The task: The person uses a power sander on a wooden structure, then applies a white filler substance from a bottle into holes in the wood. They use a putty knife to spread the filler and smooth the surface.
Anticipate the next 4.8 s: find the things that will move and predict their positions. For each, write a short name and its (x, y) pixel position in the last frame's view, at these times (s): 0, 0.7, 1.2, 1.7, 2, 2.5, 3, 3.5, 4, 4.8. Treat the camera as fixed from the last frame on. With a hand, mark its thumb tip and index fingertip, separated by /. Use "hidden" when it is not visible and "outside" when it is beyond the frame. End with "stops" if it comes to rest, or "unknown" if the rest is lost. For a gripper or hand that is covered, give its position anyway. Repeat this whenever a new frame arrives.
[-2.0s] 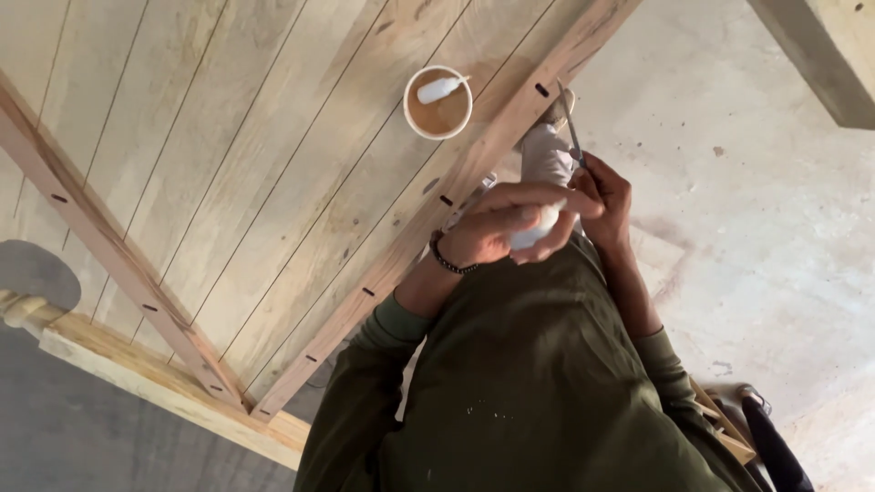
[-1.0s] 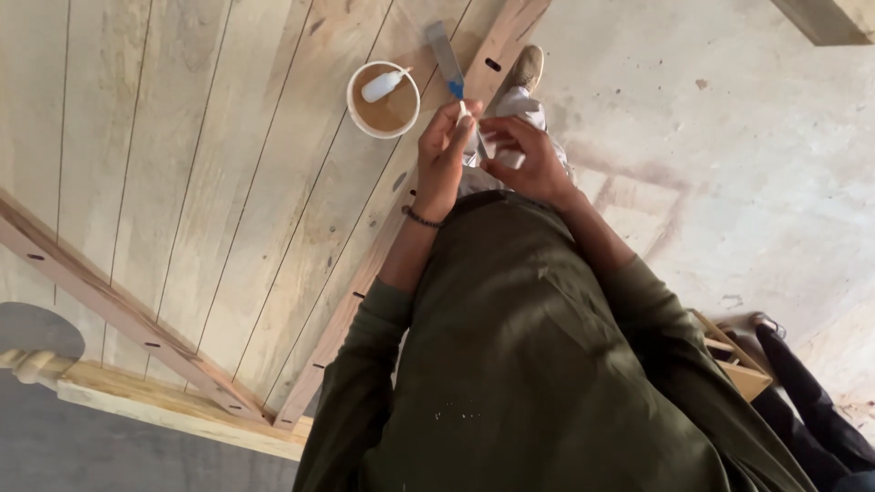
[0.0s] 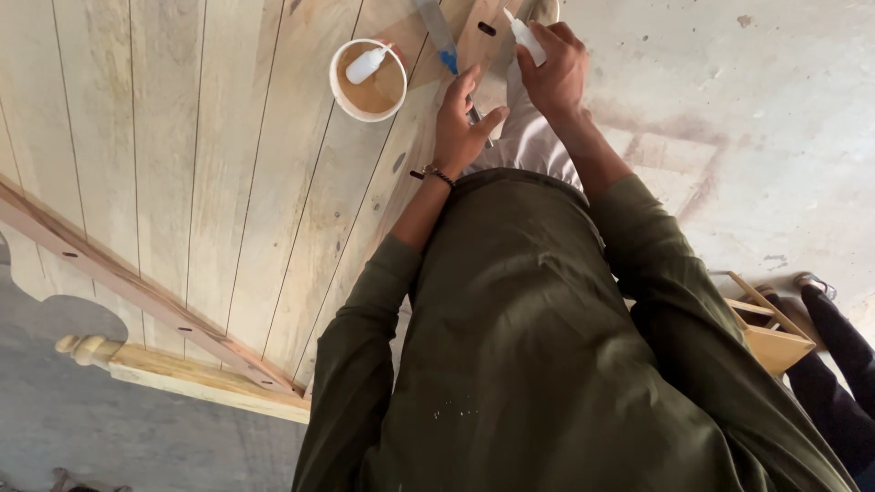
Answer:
small white glue bottle: (528, 40) (537, 32) (558, 13) (526, 33) (517, 50) (484, 71) (410, 139) (358, 127) stops
left hand: (505, 112)/(475, 66) (500, 108)/(475, 69) (496, 108)/(471, 71) (494, 107)/(470, 71) (494, 107)/(471, 71) (484, 96)/(466, 64) (415, 149)/(404, 135) (368, 125)/(351, 115) (357, 138)/(314, 127) (384, 77)/(386, 85)
right hand: (519, 47)/(530, 19) (528, 39)/(540, 12) (543, 12)/outside (519, 39)/(531, 13) (510, 56)/(519, 29) (482, 81)/(480, 58) (445, 146)/(432, 115) (467, 127)/(460, 108) (479, 121)/(473, 99) (500, 119)/(497, 97)

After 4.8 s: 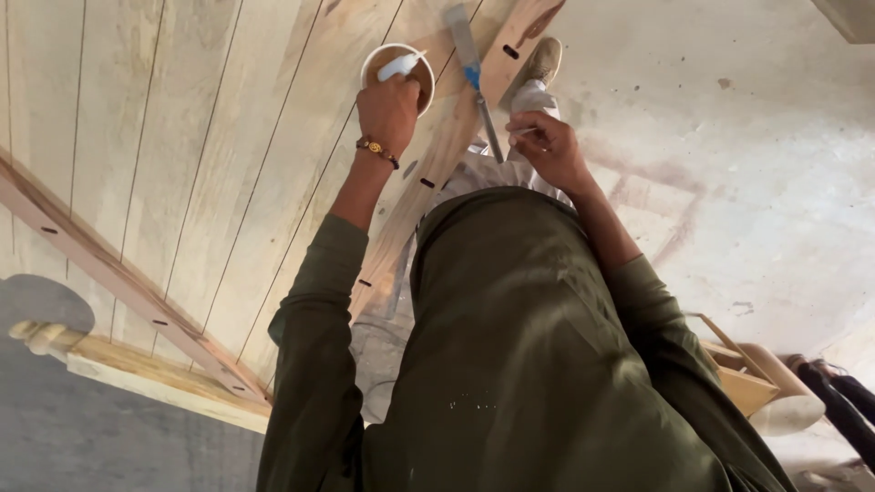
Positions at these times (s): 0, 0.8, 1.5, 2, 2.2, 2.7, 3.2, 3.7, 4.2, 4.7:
left hand: (411, 89)/(411, 97) (530, 43)/(532, 41) (537, 36)/(531, 38) (556, 16)/(553, 13) (560, 10)/(555, 7) (553, 19)/(551, 14) (528, 45)/(530, 34) (543, 75)/(524, 37) (585, 74)/(556, 9) (587, 71)/(567, 4)
right hand: (516, 139)/(515, 119) (619, 132)/(624, 117) (646, 137)/(650, 124) (651, 139)/(653, 127) (654, 139)/(655, 127) (654, 134)/(656, 122) (648, 135)/(649, 123) stops

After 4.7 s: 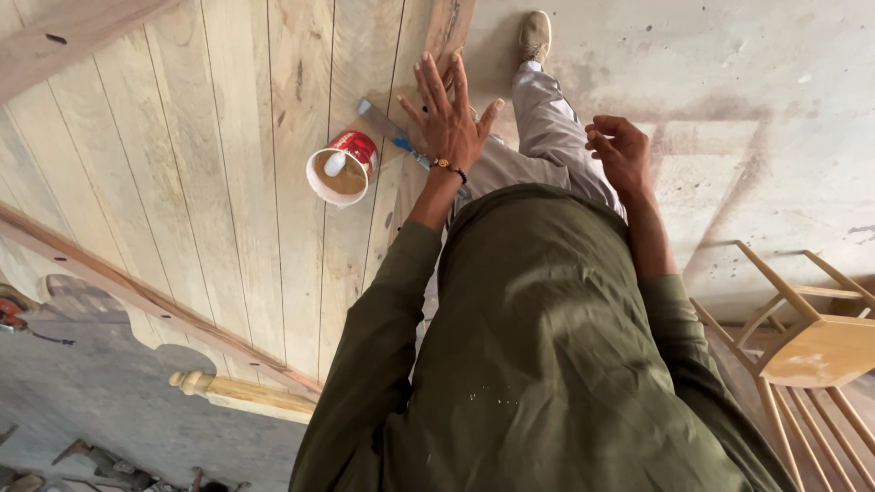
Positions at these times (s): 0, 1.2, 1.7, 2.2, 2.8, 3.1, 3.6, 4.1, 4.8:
small white glue bottle: (340, 206) (340, 206) (340, 206) (340, 206) (340, 206) (340, 206) (340, 206) (318, 210) (370, 228)
left hand: (501, 100)/(455, 54) (503, 89)/(457, 42) (491, 134)/(431, 98) (521, 84)/(466, 39) (509, 109)/(447, 70) (560, 81)/(525, 24) (365, 173)/(355, 176) (323, 194)/(307, 188) (392, 215)/(379, 209)
right hand: (591, 133)/(594, 119) (591, 134)/(594, 121) (591, 131)/(593, 119) (596, 135)/(598, 122) (582, 137)/(584, 123) (589, 144)/(590, 131) (552, 148)/(553, 135) (535, 164)/(536, 152) (492, 193)/(486, 171)

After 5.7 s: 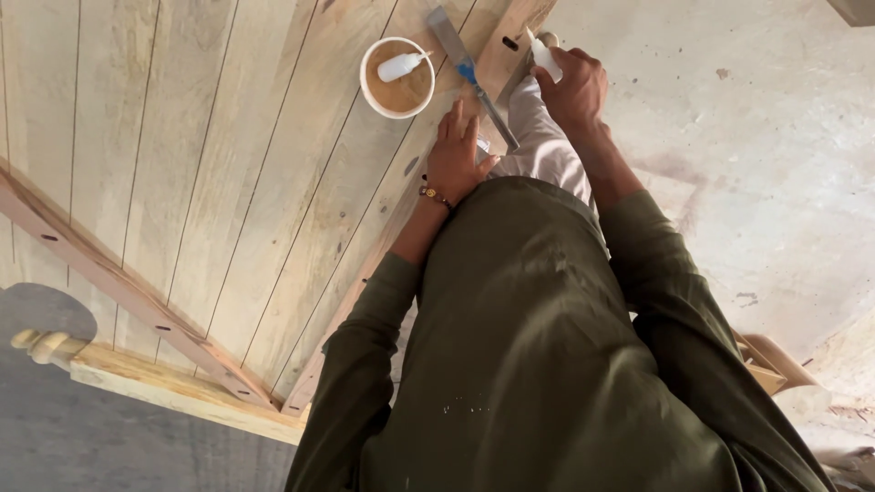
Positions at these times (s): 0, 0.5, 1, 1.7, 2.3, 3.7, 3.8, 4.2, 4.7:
small white glue bottle: (544, 57) (540, 56) (552, 43) (567, 26) (565, 28) (473, 60) (375, 164) (439, 298) hidden
left hand: (494, 159)/(474, 117) (493, 162)/(475, 123) (492, 160)/(475, 123) (491, 160)/(474, 124) (491, 160)/(474, 125) (425, 170)/(417, 142) (362, 231)/(357, 219) (382, 313)/(343, 300) unknown
right hand: (533, 71)/(547, 51) (533, 70)/(547, 50) (546, 57)/(559, 38) (557, 42)/(573, 26) (556, 44)/(572, 30) (458, 100)/(467, 76) (377, 192)/(366, 165) (392, 332)/(347, 311) outside

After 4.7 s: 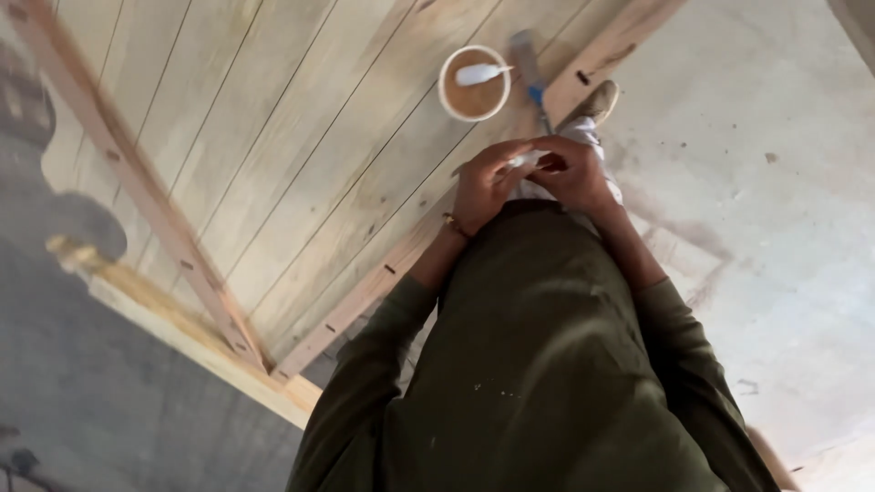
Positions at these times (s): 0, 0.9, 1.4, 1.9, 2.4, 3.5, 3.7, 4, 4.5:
small white glue bottle: (526, 160) (520, 7) (520, 7) (520, 7) hidden hidden hidden hidden hidden
metal putty knife with blue tape: (536, 94) (521, 69) (584, 96) (563, 85) (563, 38) (548, 53) (564, 41) stops
left hand: (520, 166)/(521, 144) (480, 98)/(425, 72) (473, 153)/(461, 146) (487, 162)/(441, 145) (504, 92)/(467, 78) (499, 99)/(472, 71) stops
right hand: (523, 172)/(528, 147) (553, 116)/(556, 92) (598, 126)/(594, 108) (607, 94)/(576, 76) (607, 28)/(574, 28) (585, 37)/(555, 37) (598, 30)/(566, 31) stops

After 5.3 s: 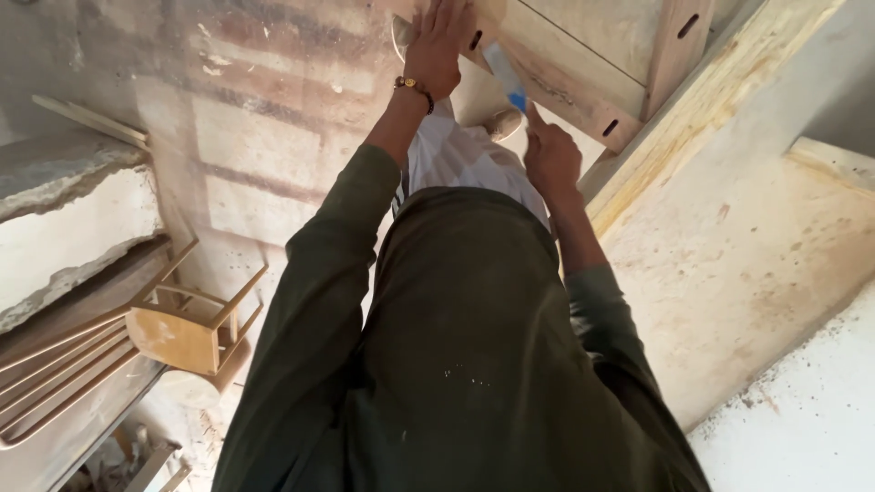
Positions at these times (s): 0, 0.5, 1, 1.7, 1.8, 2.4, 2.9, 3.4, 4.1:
metal putty knife with blue tape: (517, 100) (525, 106) (533, 132) (537, 136) (539, 140) (546, 146) (537, 132) stops
left hand: (447, 54)/(470, 2) (447, 56)/(472, 5) (449, 57)/(467, 5) (473, 68)/(467, 10) (484, 82)/(466, 19) (474, 92)/(467, 29) (474, 87)/(472, 29) (471, 89)/(463, 27) (468, 88)/(464, 28)
right hand: (533, 134)/(530, 101) (534, 143)/(534, 111) (540, 161)/(541, 131) (547, 162)/(547, 135) (549, 165)/(549, 138) (555, 170)/(555, 142) (548, 158)/(548, 132) (546, 156)/(545, 131) (544, 163)/(547, 139)

